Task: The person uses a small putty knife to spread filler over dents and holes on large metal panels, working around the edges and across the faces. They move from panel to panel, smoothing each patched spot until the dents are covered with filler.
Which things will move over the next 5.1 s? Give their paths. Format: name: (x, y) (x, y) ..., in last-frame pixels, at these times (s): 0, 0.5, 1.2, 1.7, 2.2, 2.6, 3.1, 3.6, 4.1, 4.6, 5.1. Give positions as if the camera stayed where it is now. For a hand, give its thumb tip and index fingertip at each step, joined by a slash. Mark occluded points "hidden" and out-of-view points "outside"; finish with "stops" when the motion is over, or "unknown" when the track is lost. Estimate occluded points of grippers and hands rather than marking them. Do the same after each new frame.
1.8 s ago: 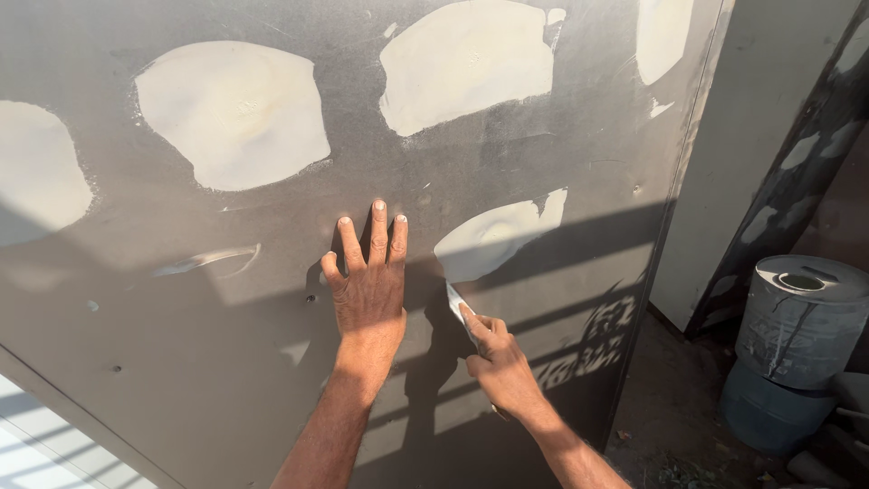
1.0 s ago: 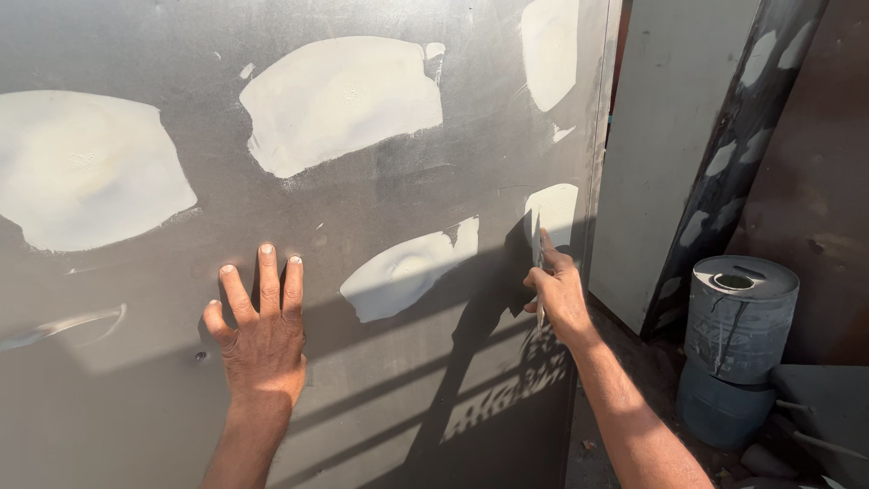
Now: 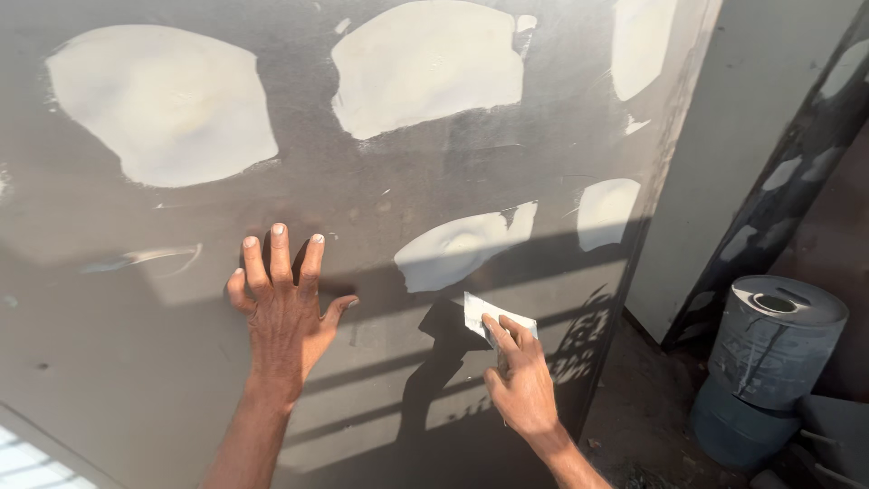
wide-bladed putty knife: (498, 325) (328, 279) (388, 274) (196, 392) (191, 375) (115, 320) (196, 302) (379, 409) (388, 453) (377, 448) (415, 413)
left hand: (340, 292)/(313, 241) (77, 318)/(16, 288) (45, 324)/outside (46, 331)/outside (59, 334)/outside (58, 330)/outside (66, 332)/outside (100, 416)/(33, 407) (287, 441)/(286, 424) (293, 447)/(312, 422) (273, 455)/(304, 428)
right hand: (495, 372)/(486, 317) (319, 335)/(286, 304) (363, 300)/(398, 239) (205, 443)/(193, 373) (180, 427)/(138, 384) (151, 383)/(118, 366) (232, 364)/(194, 343) (382, 463)/(353, 433) outside/(364, 462) (359, 472)/(342, 444) (397, 451)/(420, 399)

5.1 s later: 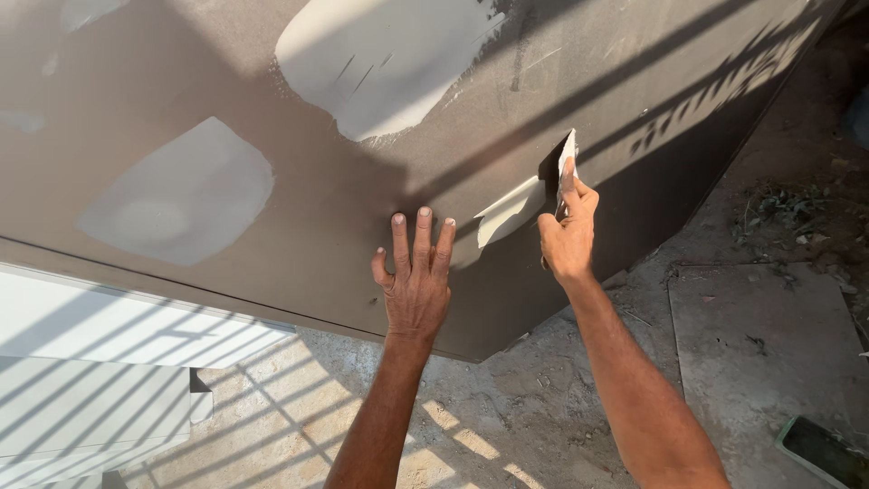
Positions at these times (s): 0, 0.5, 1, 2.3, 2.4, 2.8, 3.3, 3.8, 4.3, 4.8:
wide-bladed putty knife: (563, 177) (484, 284) (668, 113) (750, 118) (811, 61) (747, 58) (840, 1) (670, 162) (429, 294) (439, 298)
left hand: (422, 258)/(447, 223) (445, 249)/(459, 212) (546, 187)/(560, 146) (560, 185)/(582, 138) (571, 180)/(586, 135) (611, 163)/(616, 122) (590, 185)/(599, 142) (542, 225)/(551, 193) (307, 279)/(258, 273) (321, 285)/(234, 295)
right hand: (551, 222)/(567, 159) (477, 315)/(457, 279) (656, 150)/(635, 124) (724, 134)/(741, 82) (780, 76)/(794, 28) (722, 74)/(771, 4) (809, 20)/outside (665, 208)/(660, 156) (437, 335)/(401, 319) (430, 324)/(399, 307)

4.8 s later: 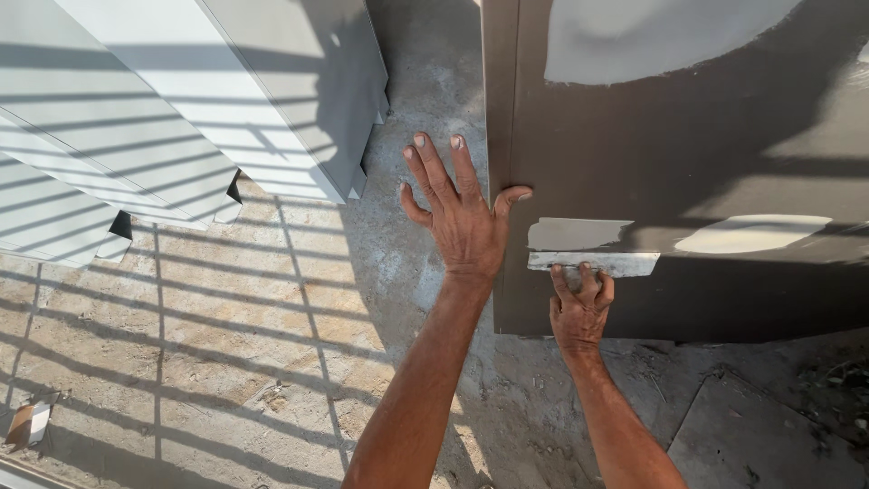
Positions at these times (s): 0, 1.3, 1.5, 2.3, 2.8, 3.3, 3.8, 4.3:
wide-bladed putty knife: (588, 268) (725, 327) (754, 365) (767, 301) (849, 294) (720, 302) outside outside
left hand: (526, 185)/(460, 141) (531, 233)/(489, 230) (618, 281)/(614, 264) (639, 269)/(639, 253) (645, 250)/(647, 233) (657, 268)/(654, 244) (644, 273)/(655, 247) (639, 270)/(651, 247)
right hand: (555, 283)/(546, 250) (721, 368)/(719, 328) (751, 372)/(754, 343) (729, 312)/(745, 292) (807, 300)/outside (695, 322)/(715, 284) outside outside

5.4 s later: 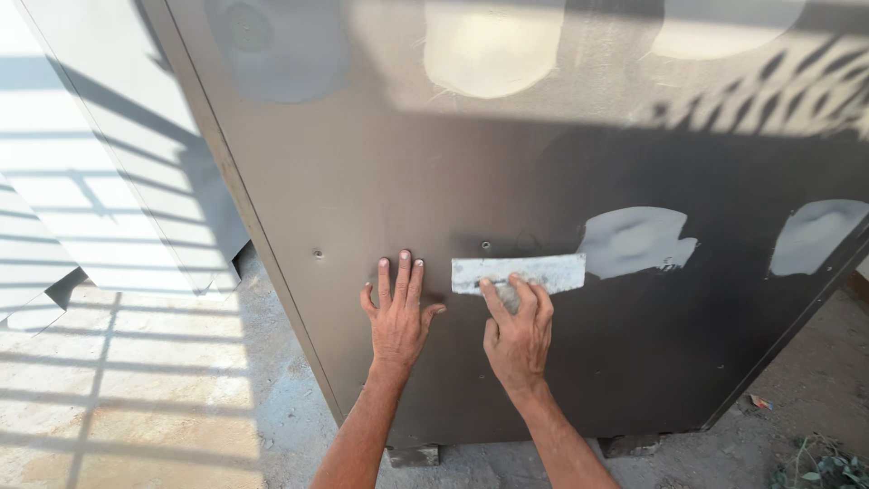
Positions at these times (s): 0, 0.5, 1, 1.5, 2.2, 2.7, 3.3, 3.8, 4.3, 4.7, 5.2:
wide-bladed putty knife: (516, 278) (549, 277) (444, 264) (358, 256) (341, 278) (388, 360) (613, 407) (602, 397) (645, 390) (551, 402) (500, 387)
left hand: (441, 301)/(418, 255) (416, 309)/(400, 263) (391, 334)/(374, 291) (357, 353)/(337, 317) (344, 362)/(341, 351) (341, 393)/(345, 376) (468, 383)/(457, 356) (479, 401)/(452, 363) (473, 404)/(443, 363) (444, 398)/(430, 364) (414, 400)/(396, 367)
right hand: (498, 312)/(479, 273) (518, 301)/(538, 258) (422, 287)/(446, 240) (344, 292)/(315, 253) (311, 294)/(330, 250) (386, 377)/(394, 341) (600, 431)/(590, 393) (576, 406)/(574, 375) (618, 404)/(653, 371) (528, 426)/(545, 386) (480, 396)/(471, 371)

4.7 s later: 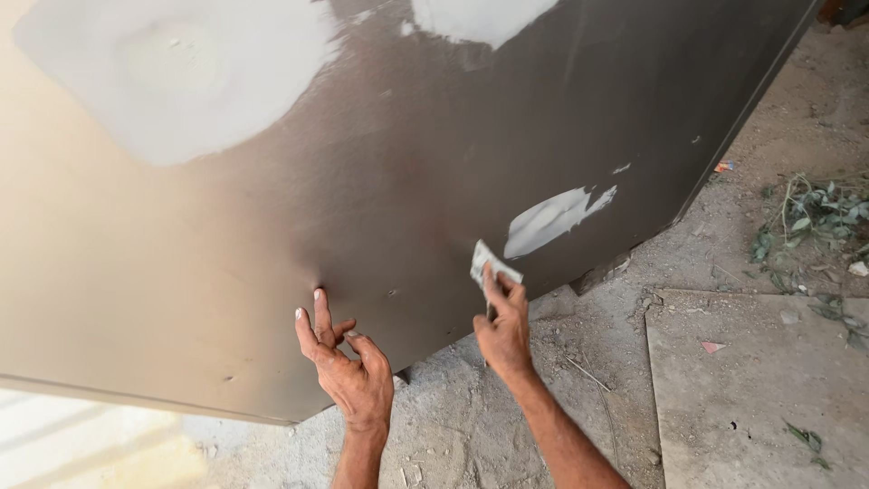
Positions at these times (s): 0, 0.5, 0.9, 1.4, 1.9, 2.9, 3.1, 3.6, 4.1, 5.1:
wide-bladed putty knife: (494, 274) (419, 288) (482, 278) (366, 328) (551, 323) (713, 172) (717, 154) (622, 266) (389, 343) (339, 368)
left hand: (349, 337)/(299, 310) (308, 360)/(253, 334) (305, 362)/(254, 333) (301, 367)/(247, 345) (443, 329)/(419, 304) (612, 208)/(620, 132) (613, 211)/(612, 140) (581, 204)/(582, 144) (98, 337)/(20, 349) (190, 382)/(173, 377)
right hand: (476, 314)/(480, 257) (401, 309)/(370, 287) (460, 307)/(477, 257) (343, 366)/(350, 316) (552, 348)/(538, 305) (681, 184)/(708, 126) (691, 168)/(719, 106) (606, 286)/(607, 235) (415, 406)/(372, 383) (338, 395)/(302, 383)

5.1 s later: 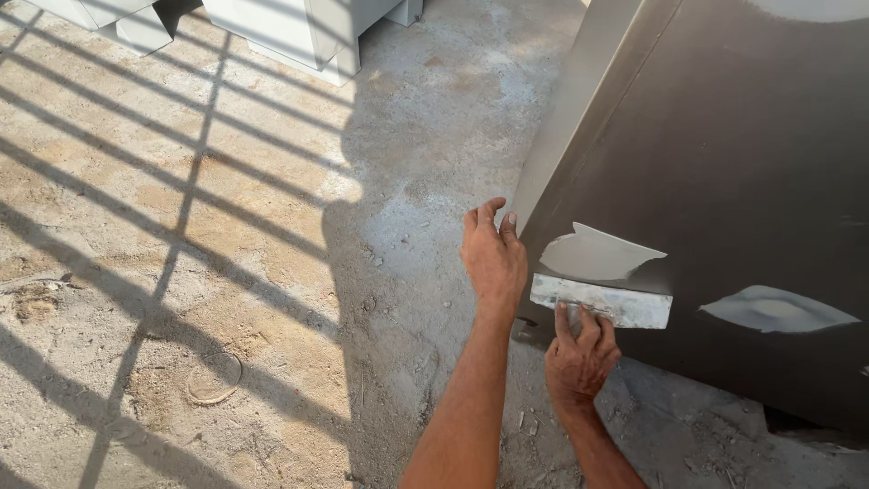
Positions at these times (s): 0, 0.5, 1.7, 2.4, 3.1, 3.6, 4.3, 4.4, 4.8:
wide-bladed putty knife: (597, 306) (586, 235) outside outside outside outside outside outside outside
left hand: (514, 216)/(501, 200) (527, 211)/(494, 197) (841, 370)/outside (824, 464)/(846, 465) (794, 454)/(807, 452) (746, 433)/(759, 440) (744, 437)/(752, 440) (746, 430)/(753, 435) (757, 424)/(767, 427)
right hand: (567, 322)/(558, 289) (577, 288)/(562, 263) outside outside outside (851, 418)/outside outside outside (854, 439)/outside

